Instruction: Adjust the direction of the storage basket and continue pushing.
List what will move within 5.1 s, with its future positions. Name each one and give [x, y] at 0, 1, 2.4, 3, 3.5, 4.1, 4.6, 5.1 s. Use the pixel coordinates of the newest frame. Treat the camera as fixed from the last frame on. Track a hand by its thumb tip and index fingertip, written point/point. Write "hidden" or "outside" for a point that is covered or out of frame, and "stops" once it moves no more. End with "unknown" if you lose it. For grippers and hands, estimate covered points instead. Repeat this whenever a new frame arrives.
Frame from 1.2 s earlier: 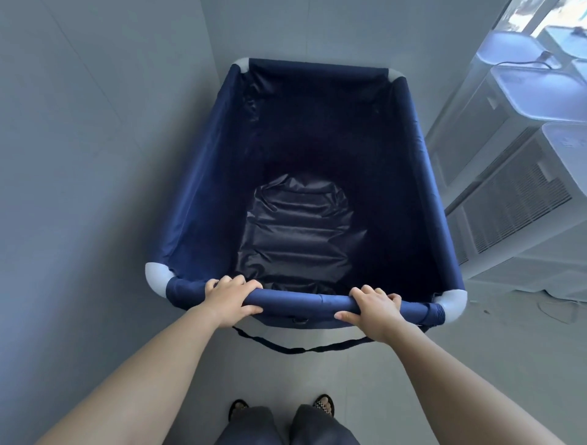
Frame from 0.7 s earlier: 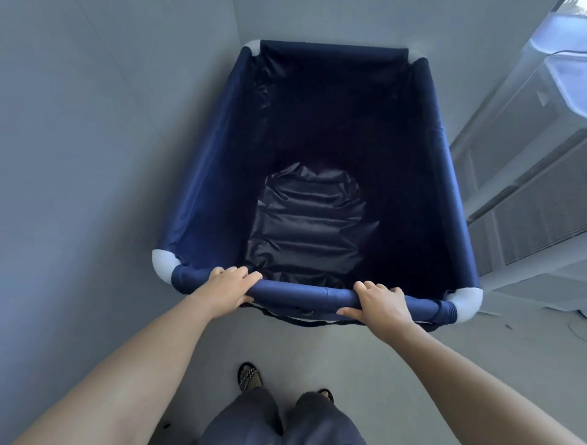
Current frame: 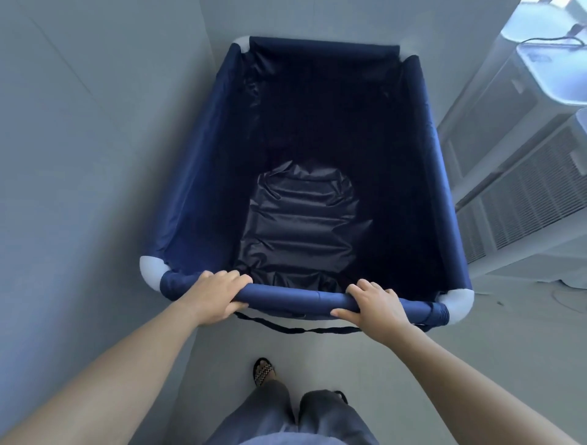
left hand: [250, 299]/[249, 283] [253, 288]/[243, 284] [256, 296]/[244, 283] [253, 296]/[238, 284] [252, 289]/[240, 276] [253, 289]/[240, 277] [252, 289]/[239, 277] [254, 288]/[250, 268]
right hand: [332, 308]/[348, 298] [351, 284]/[358, 308] [342, 293]/[358, 302] [339, 291]/[355, 301] [338, 288]/[353, 298] [338, 288]/[353, 298] [337, 288]/[353, 296] [335, 288]/[352, 289]

